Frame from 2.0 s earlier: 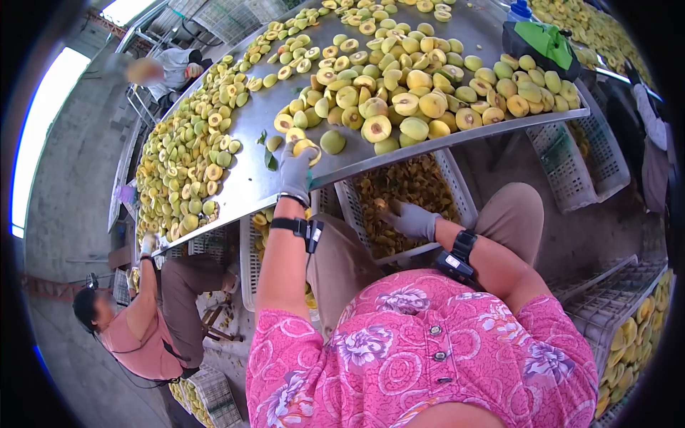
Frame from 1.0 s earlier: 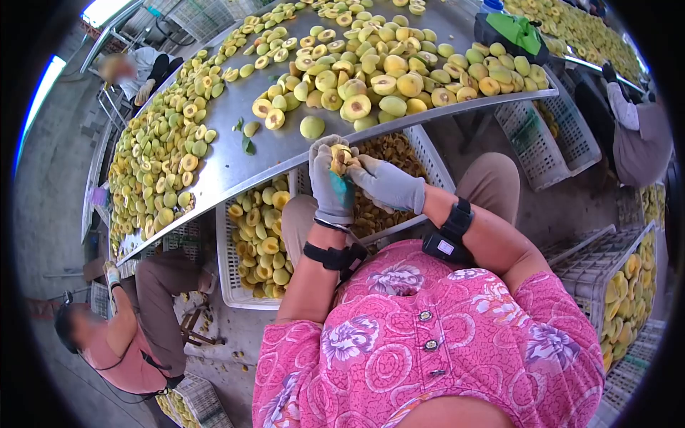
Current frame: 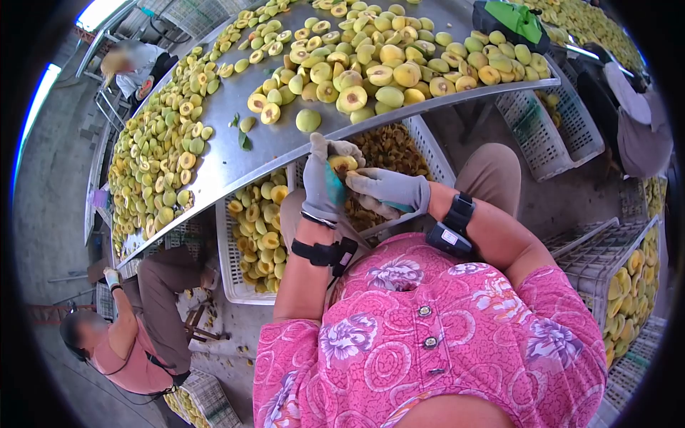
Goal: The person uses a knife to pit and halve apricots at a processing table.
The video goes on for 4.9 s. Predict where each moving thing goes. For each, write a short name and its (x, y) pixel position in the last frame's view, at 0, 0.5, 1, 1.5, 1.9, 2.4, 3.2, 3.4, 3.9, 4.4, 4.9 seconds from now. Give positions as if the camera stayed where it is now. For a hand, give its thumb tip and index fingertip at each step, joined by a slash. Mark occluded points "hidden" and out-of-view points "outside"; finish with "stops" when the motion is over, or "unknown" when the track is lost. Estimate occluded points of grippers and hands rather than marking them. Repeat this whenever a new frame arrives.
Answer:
small pitting knife: (349, 173) (349, 192) (356, 172) (361, 166) (351, 147) (354, 155) (351, 167) stops
yellow apricot half: (342, 165) (345, 179) hidden hidden hidden hidden hidden hidden hidden hidden hidden
green-skinned apricot half: (308, 120) (308, 120) (308, 120) (306, 113) (323, 139) (336, 146) (343, 163) (343, 166) (343, 167) (339, 162) (344, 166)
left hand: (309, 133)/(341, 148) (322, 145)/(348, 174) (278, 141)/(270, 139) (309, 108)/(305, 102) (299, 133)/(316, 120) (309, 137)/(333, 130) (325, 141)/(341, 146) (333, 133)/(343, 145) (330, 137)/(340, 147) (318, 135)/(339, 142) (323, 139)/(344, 146)
right hand: (348, 173)/(355, 190) (353, 188)/(357, 210) (364, 161)/(364, 178) (362, 164)/(358, 180) (354, 156)/(355, 167) (356, 165)/(366, 156) (353, 178)/(366, 166) stops

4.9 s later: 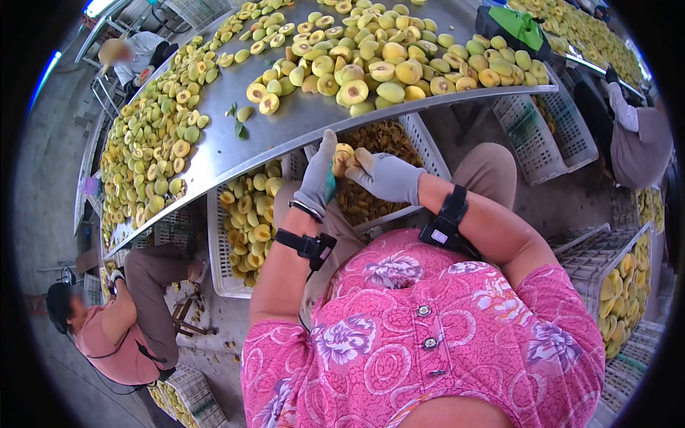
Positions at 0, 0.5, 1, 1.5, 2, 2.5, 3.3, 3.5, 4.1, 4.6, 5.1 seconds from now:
small pitting knife: (350, 162) (351, 151) (352, 169) (355, 184) (355, 176) (359, 163) (361, 139) (360, 137) (367, 135) (366, 144) (364, 147)
green-skinned apricot half: (342, 158) (343, 140) (346, 157) (346, 165) (343, 160) (255, 183) hidden hidden hidden hidden hidden
yellow apricot half: (269, 103) (269, 103) (269, 103) (269, 103) (269, 103) (269, 103) (269, 103) (269, 105) (301, 113) (342, 141) (355, 142)
left hand: (323, 129)/(343, 138) (319, 123)/(341, 125) (323, 123)/(350, 139) (325, 133)/(351, 153) (315, 133)/(341, 141) (238, 166)/(253, 161) (269, 105)/(255, 100) (276, 97)/(257, 95) (299, 106)/(299, 100) (319, 124)/(337, 118) (334, 124)/(350, 121)
right hand: (350, 168)/(362, 161) (348, 153)/(350, 155) (346, 171)/(350, 186) (358, 174)/(359, 196) (362, 163)/(360, 184) (356, 167)/(356, 178) (360, 148)/(362, 144) (359, 146)/(358, 139) (367, 147)/(363, 148) (368, 153)/(364, 149) (365, 154)/(365, 143)

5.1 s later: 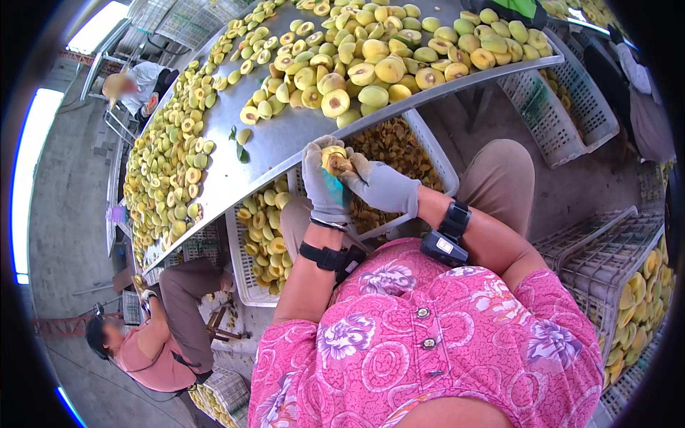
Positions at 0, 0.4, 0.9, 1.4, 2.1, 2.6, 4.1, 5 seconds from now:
small pitting knife: (345, 164) (349, 175) (343, 190) (346, 171) (361, 143) (357, 150) (352, 164) (347, 190)
yellow apricot half: (335, 159) (339, 166) (336, 176) hidden hidden hidden hidden hidden
apricot half with reddish center: (336, 103) (336, 103) (336, 103) (336, 103) (314, 118) (343, 144) (345, 153) (345, 174)
left hand: (309, 146)/(327, 139) (306, 138)/(340, 149) (304, 145)/(338, 160) (262, 154)/(258, 146) (318, 112)/(312, 103) (320, 134)/(335, 122) (308, 128)/(342, 136) (322, 141)/(347, 168)
right hand: (345, 171)/(347, 158) (346, 179)/(346, 170) (350, 184)/(352, 205) (355, 167)/(349, 188) (368, 142)/(358, 166) (355, 153)/(352, 163) (351, 166)/(346, 173) (354, 182)/(356, 207)

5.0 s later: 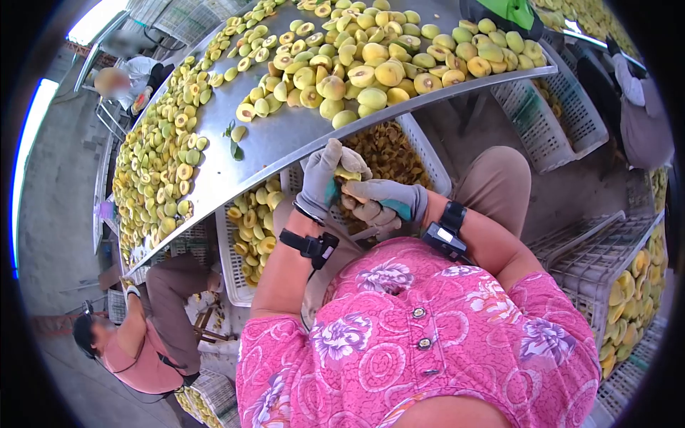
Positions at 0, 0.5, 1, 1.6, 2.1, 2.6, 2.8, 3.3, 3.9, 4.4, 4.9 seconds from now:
small pitting knife: (348, 188) (341, 202) (323, 202) (357, 167) (351, 152) (320, 145) (319, 149) (322, 162) (323, 176) (328, 198) (325, 197)
apricot half with reddish center: (347, 172) (331, 190) (293, 190) hidden hidden hidden hidden hidden hidden hidden hidden
blushed yellow apricot half: (331, 88) (331, 88) (331, 88) (317, 75) (317, 98) (314, 139) (318, 142) (322, 150) (325, 163) (334, 175) (329, 178)
left hand: (325, 138)/(348, 167) (316, 149)/(336, 176) (274, 161)/(298, 171) (324, 100)/(309, 79) (307, 84)/(313, 83) (280, 132)/(298, 119) (289, 137)/(304, 125) (277, 138)/(308, 135) (279, 140)/(318, 150) (299, 148)/(332, 167) (290, 154)/(315, 172)
right hand: (355, 180)/(356, 205) (341, 191)/(344, 216) (332, 187)/(332, 216) (359, 160)/(357, 180) (354, 155)/(356, 171) (318, 151)/(324, 154) (316, 156)/(323, 154) (319, 170)/(321, 167) (319, 178)/(330, 194) (325, 188)/(333, 209) (331, 189)/(330, 213)

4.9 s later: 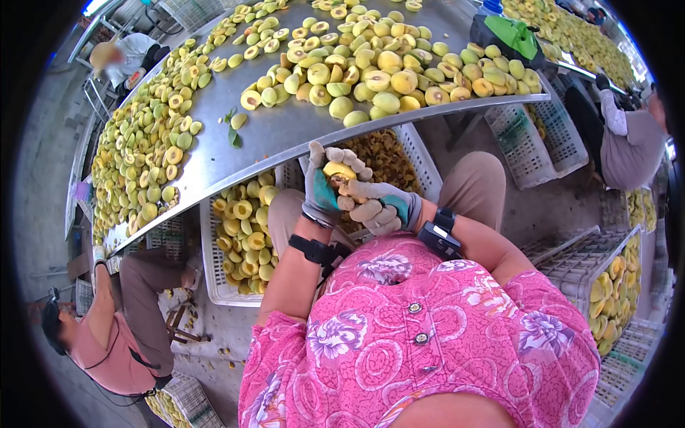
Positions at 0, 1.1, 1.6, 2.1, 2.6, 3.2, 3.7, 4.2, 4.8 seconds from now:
small pitting knife: (346, 187) (370, 153) (346, 147) (349, 153) (343, 165) (348, 165) (343, 170) (346, 189) (365, 168)
yellow-green apricot half: (341, 107) (316, 102) (320, 134) (327, 144) (332, 159) (338, 160) (334, 160) (344, 174) (278, 186)
left hand: (312, 141)/(338, 162) (327, 117)/(321, 102) (296, 125)/(311, 111) (299, 135)/(317, 123) (303, 141)/(333, 140) (324, 142)/(348, 156) (301, 135)/(336, 143) (325, 136)/(352, 159) (264, 158)/(283, 159)
right hand: (353, 180)/(350, 203) (377, 150)/(369, 169) (345, 154)/(347, 162) (348, 160)/(355, 157) (342, 175)/(353, 166) (349, 180)/(354, 170) (338, 174)/(342, 188) (347, 184)/(350, 205) (370, 164)/(367, 183)

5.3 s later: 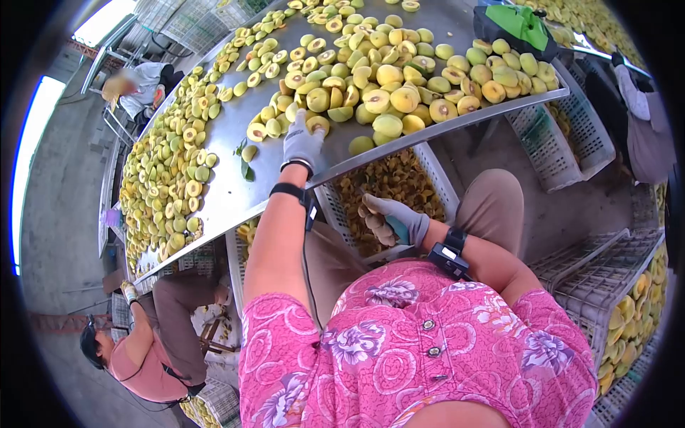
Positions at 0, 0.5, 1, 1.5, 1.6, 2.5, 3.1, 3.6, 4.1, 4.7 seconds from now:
small pitting knife: (365, 199) (361, 178) (350, 183) (349, 196) (351, 201) (351, 222) (375, 194) (373, 189) (354, 189) (346, 193)
yellow apricot half: (317, 126) (316, 146) (339, 175) (339, 189) (341, 193) (326, 204) hidden hidden hidden hidden
green-skinned apricot half: (361, 146) (361, 146) (361, 146) (361, 146) (361, 146) (361, 146) (357, 141) (326, 142) (333, 176) (339, 186)
left hand: (320, 126)/(299, 109) (311, 140)/(315, 129) (317, 161)/(334, 151) (309, 166)/(338, 164) (308, 164)/(344, 172) (298, 177)/(322, 188) (359, 145)/(358, 133) (329, 146)/(324, 132) (307, 168)/(322, 155) (314, 178)/(330, 167)
right hand: (367, 192)/(367, 212) (360, 188)/(358, 195) (350, 191)/(350, 189) (349, 203)/(350, 207) (348, 207)/(350, 213) (365, 211)/(363, 237) (377, 189)/(372, 207) (375, 190)/(374, 209) (352, 196)/(356, 202) (345, 202)/(344, 194)

